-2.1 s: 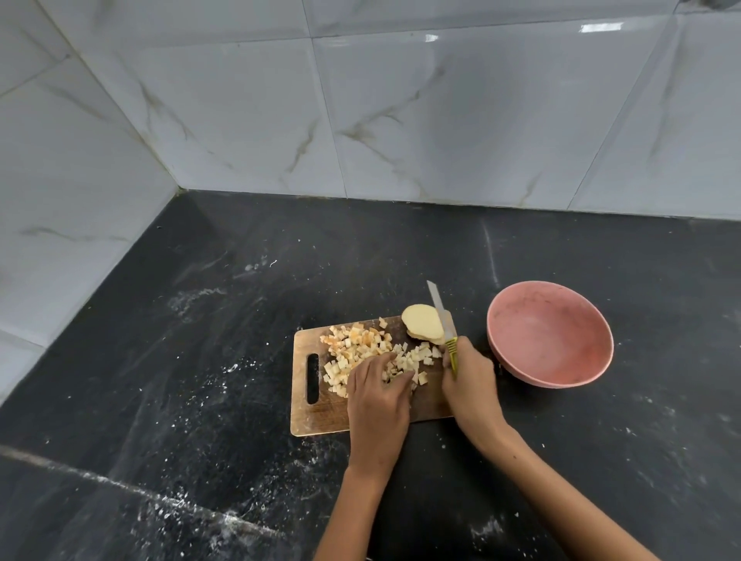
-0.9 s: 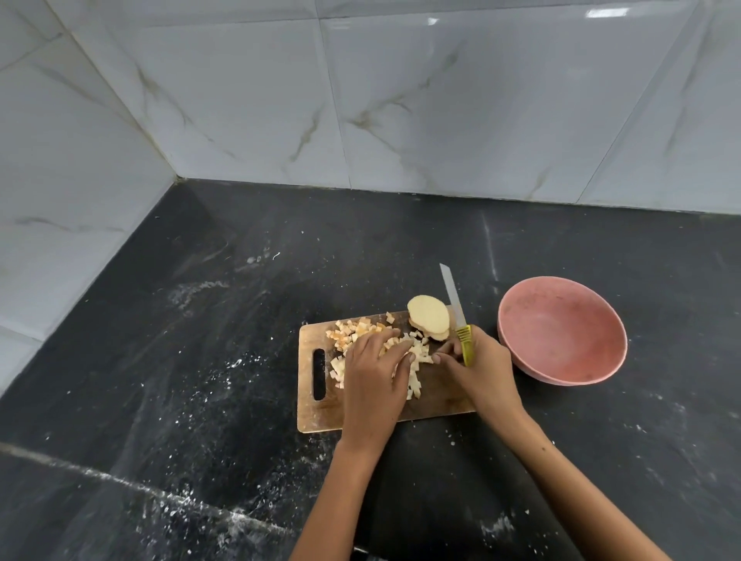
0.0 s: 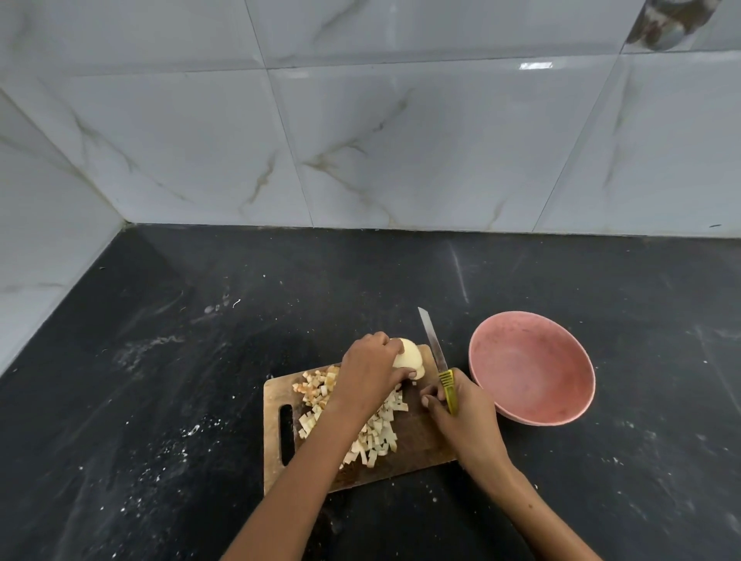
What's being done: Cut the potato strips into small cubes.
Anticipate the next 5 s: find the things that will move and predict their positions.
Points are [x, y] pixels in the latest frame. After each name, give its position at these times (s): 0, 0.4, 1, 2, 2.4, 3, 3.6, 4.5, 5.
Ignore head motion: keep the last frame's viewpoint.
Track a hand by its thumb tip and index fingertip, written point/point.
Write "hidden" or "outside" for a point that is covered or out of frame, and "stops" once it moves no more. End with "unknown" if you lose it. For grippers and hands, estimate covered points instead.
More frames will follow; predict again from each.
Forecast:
knife with yellow-green handle: [440, 362] [442, 361] [455, 377] [482, 395] [476, 415] [461, 434] [457, 431] [467, 445] [479, 472]
stack of large potato slices: [404, 356] [389, 340] [410, 418] [440, 426] [433, 423] stops
left hand: [413, 359]/[402, 335] [381, 341]/[378, 336] [387, 395]/[388, 396] [455, 444]/[436, 407] [442, 449]/[431, 414] [444, 465]/[431, 427] [445, 435]/[430, 399] [435, 450]/[423, 424] [438, 450]/[425, 428]
right hand: [425, 396]/[428, 393] [426, 391]/[430, 388] [425, 416]/[442, 422] [468, 413]/[481, 434] [483, 434]/[484, 452] [473, 460]/[470, 459] [475, 462]/[467, 453] [473, 465]/[478, 469] [487, 499]/[499, 520]

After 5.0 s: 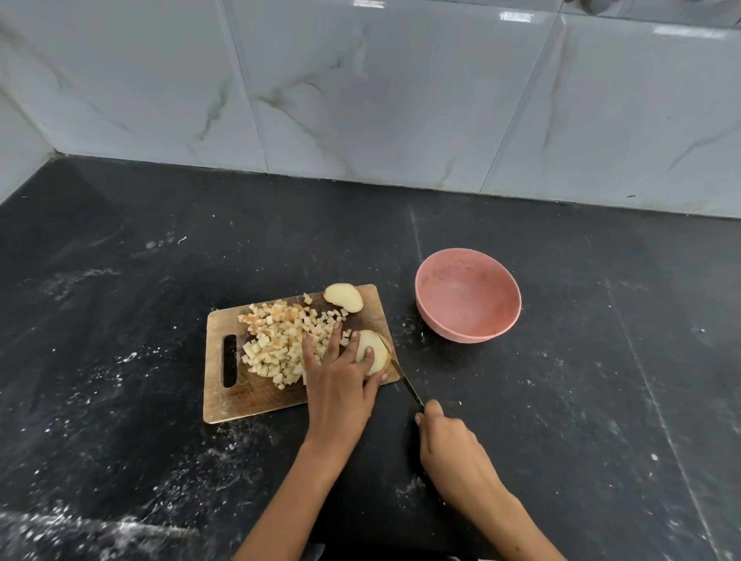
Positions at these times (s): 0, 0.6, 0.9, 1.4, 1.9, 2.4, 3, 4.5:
knife with yellow-green handle: [410, 387] [393, 360] [386, 347] [407, 383] [387, 357] [399, 383] [392, 366] [384, 368]
right hand: [415, 409]/[424, 426] [398, 373]/[402, 381] [393, 374]/[393, 367] [412, 404]/[422, 420] [391, 371]/[395, 376] [415, 416]/[414, 416] [395, 379]/[401, 393] [388, 386]/[394, 392]

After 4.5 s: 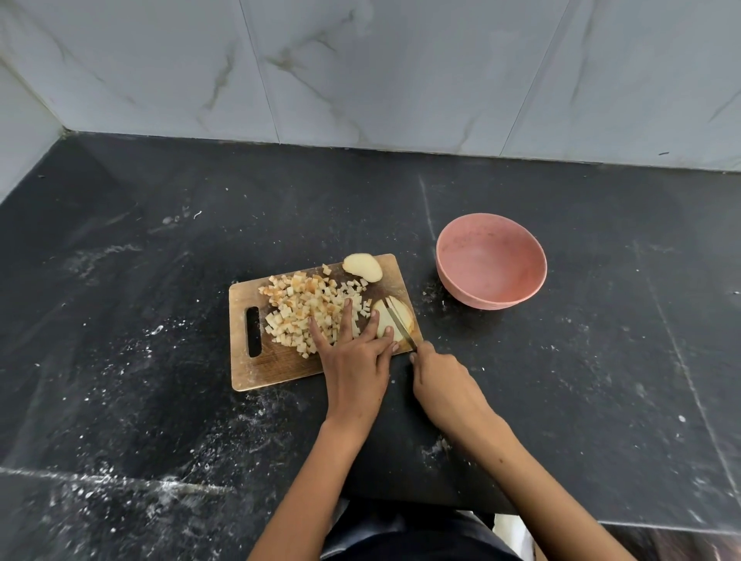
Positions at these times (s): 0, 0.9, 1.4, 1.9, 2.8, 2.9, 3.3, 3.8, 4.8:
knife with yellow-green handle: [406, 335] [430, 369] [401, 329] [410, 354] [422, 370] [414, 357] [393, 319] [392, 323] [415, 365]
right hand: [412, 353]/[417, 359] [439, 389]/[449, 404] [411, 343]/[412, 348] [426, 388]/[423, 384] [428, 391]/[438, 410] [420, 374]/[430, 391] [399, 332]/[401, 337] [402, 343]/[402, 344] [430, 392]/[432, 400]

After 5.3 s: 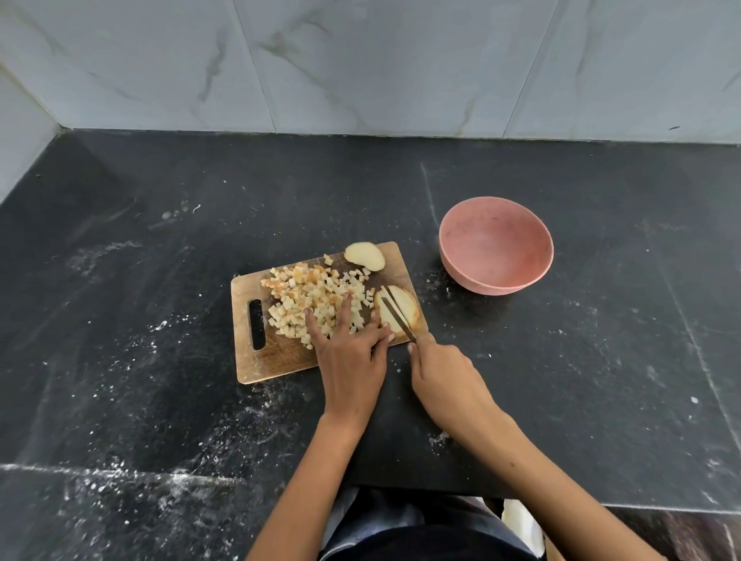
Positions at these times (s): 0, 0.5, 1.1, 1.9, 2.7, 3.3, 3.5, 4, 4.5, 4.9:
knife with yellow-green handle: [404, 327] [402, 334] [423, 360] [397, 327] [393, 326] [406, 338] [404, 336] [451, 348] [464, 332] [454, 320]
left hand: [388, 335]/[390, 329] [385, 336]/[388, 330] [386, 333]/[387, 331] [388, 330]/[386, 339] [383, 320]/[378, 318] [385, 319]/[380, 321] [384, 320]/[380, 321] [380, 324]/[386, 301] [389, 322]/[414, 308] [409, 324]/[417, 296]
right hand: [411, 341]/[417, 342] [428, 369]/[420, 351] [442, 392]/[446, 398] [415, 351]/[414, 339] [416, 353]/[412, 337] [413, 354]/[418, 358] [422, 361]/[422, 356] [453, 361]/[468, 383] [465, 346]/[479, 365] [452, 327]/[460, 345]

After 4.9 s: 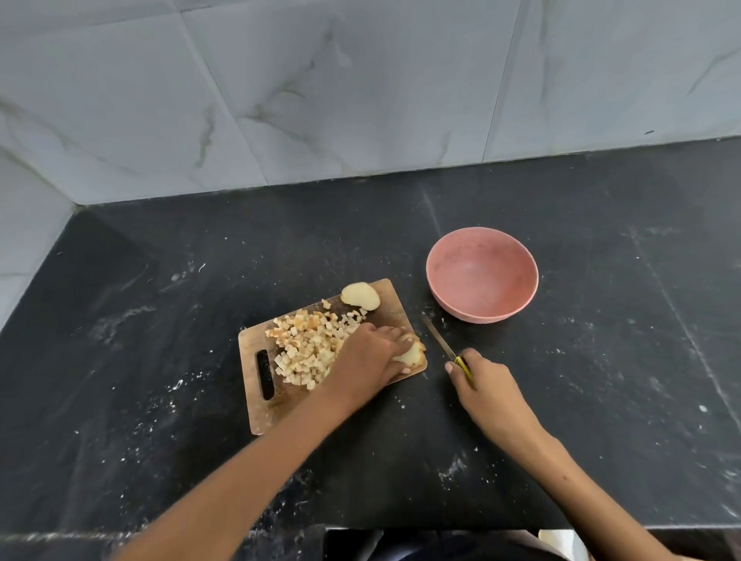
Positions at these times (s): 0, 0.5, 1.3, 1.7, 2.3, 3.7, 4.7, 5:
knife with yellow-green handle: [449, 353] [432, 339] [409, 340] [407, 337] [405, 335] [425, 374] [401, 348] [426, 386]
stack of large potato slices: [405, 350] [398, 342] [392, 340] stops
left hand: [408, 360]/[413, 330] [407, 366]/[395, 348] [399, 348]/[389, 335] [398, 349]/[391, 339] [396, 346]/[390, 341] [396, 354]/[383, 347] stops
right hand: [447, 360]/[458, 377] [438, 351]/[443, 369] [420, 356]/[423, 361] [420, 358]/[419, 358] [423, 365]/[419, 357] [439, 400]/[443, 406] [423, 380]/[417, 359] [435, 408]/[447, 422]

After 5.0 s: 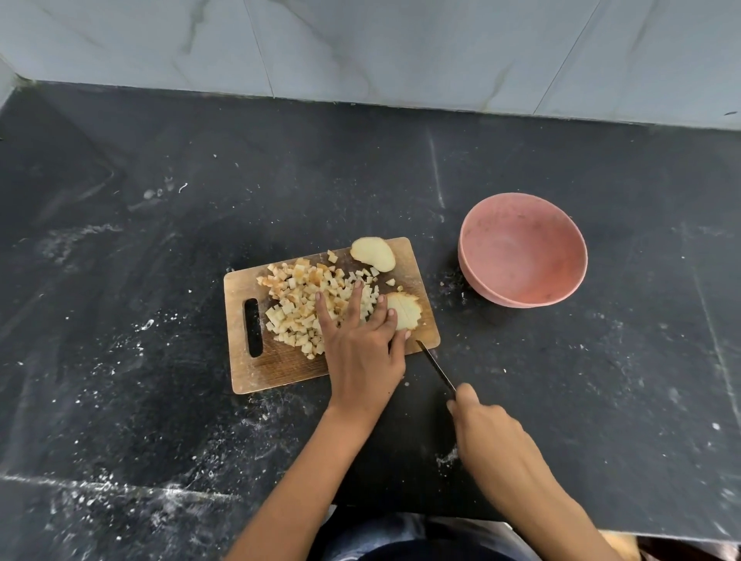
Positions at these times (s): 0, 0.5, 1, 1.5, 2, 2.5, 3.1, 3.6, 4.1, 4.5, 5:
knife with yellow-green handle: [439, 369] [409, 313] [409, 324] [438, 350] [402, 318] [429, 359] [412, 326] [395, 322] [423, 362] [419, 340] [396, 332]
left hand: [403, 330]/[395, 318] [399, 330]/[392, 323] [398, 331]/[393, 323] [398, 330]/[396, 325] [397, 329]/[400, 331] [396, 329]/[400, 335] [395, 332]/[393, 338] [395, 331]/[390, 342] [394, 331]/[391, 344] [389, 336]/[390, 337] [383, 334]/[375, 345]
right hand: [446, 395]/[457, 411] [420, 337]/[419, 334] [434, 367]/[425, 336] [443, 373]/[452, 397] [414, 345]/[413, 346] [440, 385]/[445, 393] [420, 348]/[427, 351] [419, 359]/[413, 351] [440, 398]/[443, 401] [425, 363]/[435, 379] [411, 359]/[414, 358]

